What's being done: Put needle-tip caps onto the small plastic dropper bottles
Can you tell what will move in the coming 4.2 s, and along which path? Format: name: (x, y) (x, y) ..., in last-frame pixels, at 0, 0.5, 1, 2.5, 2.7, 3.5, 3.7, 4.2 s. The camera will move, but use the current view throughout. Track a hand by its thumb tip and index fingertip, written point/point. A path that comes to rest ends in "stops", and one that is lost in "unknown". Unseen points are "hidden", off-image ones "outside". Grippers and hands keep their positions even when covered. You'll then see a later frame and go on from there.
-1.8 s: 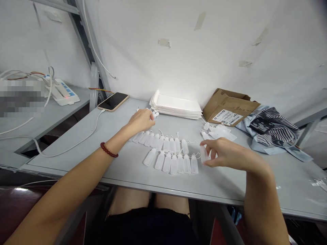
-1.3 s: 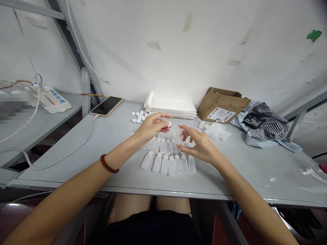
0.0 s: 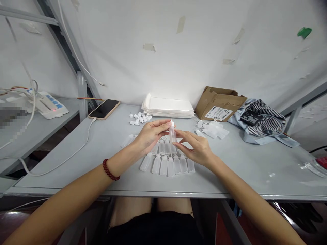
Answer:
small translucent dropper bottle: (173, 135) (173, 134) (174, 135) (180, 134) (181, 133) (180, 136) stops
white needle-tip cap: (172, 124) (172, 125) (172, 126) (173, 131) (173, 132) (173, 137) stops
left hand: (172, 123)/(174, 122) (173, 124)/(175, 125) (173, 125)/(174, 122) (173, 127)/(169, 138) (175, 134)/(174, 138) (175, 135)/(171, 147) (176, 137)/(169, 147) (174, 138)/(171, 141)
right hand: (176, 145)/(172, 131) (177, 143)/(170, 142) (176, 141)/(175, 142) (180, 137)/(179, 132) (186, 129)/(180, 136) (184, 134)/(177, 134) (185, 130)/(178, 135) (182, 130)/(183, 143)

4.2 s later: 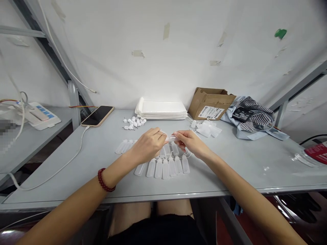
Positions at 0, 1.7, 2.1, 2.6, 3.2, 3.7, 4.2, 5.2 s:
small translucent dropper bottle: hidden (174, 146) (175, 146) (179, 140) (178, 137) (177, 139) (177, 140) (177, 144)
white needle-tip cap: hidden hidden (139, 126) (150, 128) (165, 131) (171, 138) (171, 139) (170, 143)
left hand: (167, 140)/(164, 143) (136, 130)/(137, 132) (139, 130)/(140, 129) (152, 130)/(152, 131) (166, 128)/(167, 134) (172, 135)/(173, 141) (171, 141)/(175, 139) (173, 141)/(171, 147)
right hand: (174, 131)/(176, 144) (173, 149)/(172, 143) (175, 152)/(171, 142) (177, 142)/(172, 139) (170, 140)/(174, 136) (170, 141)/(176, 137) (173, 133)/(175, 141) (167, 148)/(172, 137)

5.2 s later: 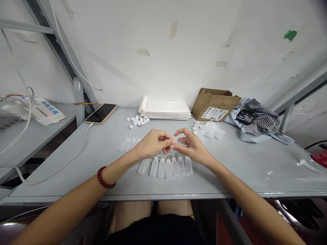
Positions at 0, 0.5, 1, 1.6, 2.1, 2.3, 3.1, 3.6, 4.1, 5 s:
small translucent dropper bottle: (181, 144) (180, 141) (181, 143) (181, 140) (181, 143) (182, 142) (180, 145) (181, 144) (202, 124) hidden
white needle-tip cap: (174, 143) (174, 140) (174, 142) (176, 140) (175, 143) (175, 142) (174, 143) (175, 143) (198, 119) hidden
left hand: (177, 141)/(174, 147) (178, 147)/(176, 129) (177, 140)/(172, 151) (176, 142)/(178, 142) (177, 140)/(172, 153) (176, 144)/(174, 151) (175, 143)/(171, 153) (175, 146)/(174, 151) unknown
right hand: (171, 148)/(175, 137) (174, 138)/(179, 141) (170, 149)/(178, 141) (175, 139)/(181, 136) (170, 151)/(180, 141) (172, 149)/(179, 140) (171, 151)/(178, 143) (176, 146)/(179, 144) (196, 125)/(197, 122) (191, 156)/(188, 144)

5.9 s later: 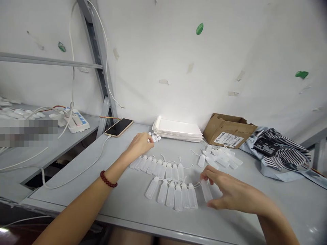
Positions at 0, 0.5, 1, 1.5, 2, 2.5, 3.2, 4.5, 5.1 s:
small translucent dropper bottle: (206, 191) (199, 165) (188, 169) (187, 170) (187, 168) (187, 175) (185, 174) (190, 164) (191, 163)
white needle-tip cap: (151, 140) (176, 152) (183, 153) (184, 155) (184, 154) (185, 160) stops
left hand: (154, 142)/(152, 141) (177, 153)/(177, 150) (185, 155)/(185, 151) (187, 159)/(186, 155) (186, 157)/(187, 154) (190, 162)/(189, 159) (192, 165)/(191, 163) (186, 160)/(182, 169) (185, 155)/(178, 167)
right hand: (212, 202)/(203, 185) (199, 173)/(197, 153) (188, 179)/(185, 155) (189, 181)/(186, 159) (189, 178)/(183, 172) (187, 189)/(184, 184) (187, 180)/(193, 183) (193, 163)/(188, 161) (192, 164)/(188, 159)

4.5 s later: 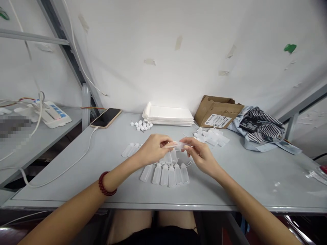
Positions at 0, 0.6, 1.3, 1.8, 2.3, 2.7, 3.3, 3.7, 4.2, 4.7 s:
small translucent dropper bottle: (181, 146) (182, 145) (185, 145) (186, 146) (202, 142) (201, 144) (200, 148) hidden hidden hidden
small translucent dropper bottle: (185, 175) (185, 175) (185, 175) (185, 175) (185, 175) (185, 175) (185, 175) (187, 155) (181, 153) (184, 150)
white needle-tip cap: (175, 144) (175, 143) (178, 144) (179, 144) (198, 137) (197, 138) (196, 140) hidden hidden hidden
white needle-tip cap: hidden hidden hidden hidden hidden hidden (141, 130) (153, 132) (176, 143) (177, 145)
left hand: (177, 143)/(174, 152) (176, 138)/(170, 151) (179, 144)/(176, 151) (177, 144)/(181, 143) (144, 127)/(143, 123) (143, 132)/(142, 128) (145, 131)/(144, 128) (155, 135)/(155, 132) (178, 143)/(180, 143) (177, 142)/(179, 142)
right hand: (185, 145)/(180, 144) (183, 146)/(180, 142) (185, 145)/(181, 146) (185, 145)/(178, 146) (198, 140)/(197, 141) (186, 158)/(187, 153) (187, 186)/(182, 168) (189, 165)/(183, 143) (188, 162)/(179, 140) (192, 154)/(180, 143)

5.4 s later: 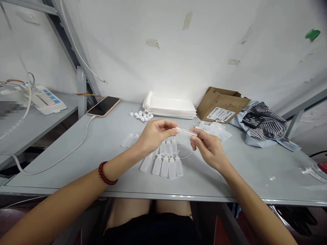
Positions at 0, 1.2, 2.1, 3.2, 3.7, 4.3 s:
small translucent dropper bottle: (188, 133) (187, 140) (187, 141) (188, 141) (190, 142) (217, 130)
white needle-tip cap: (178, 130) (180, 134) (181, 135) (181, 139) (182, 139) (211, 127)
left hand: (181, 131)/(179, 128) (184, 135)/(183, 130) (183, 134)/(181, 138) (183, 136)/(173, 146) (182, 140)/(184, 140) (148, 119)/(147, 115)
right hand: (192, 137)/(187, 136) (187, 138)/(184, 147) (188, 137)/(182, 148) (186, 140)/(184, 148) (190, 134)/(188, 150) (210, 126)/(212, 128)

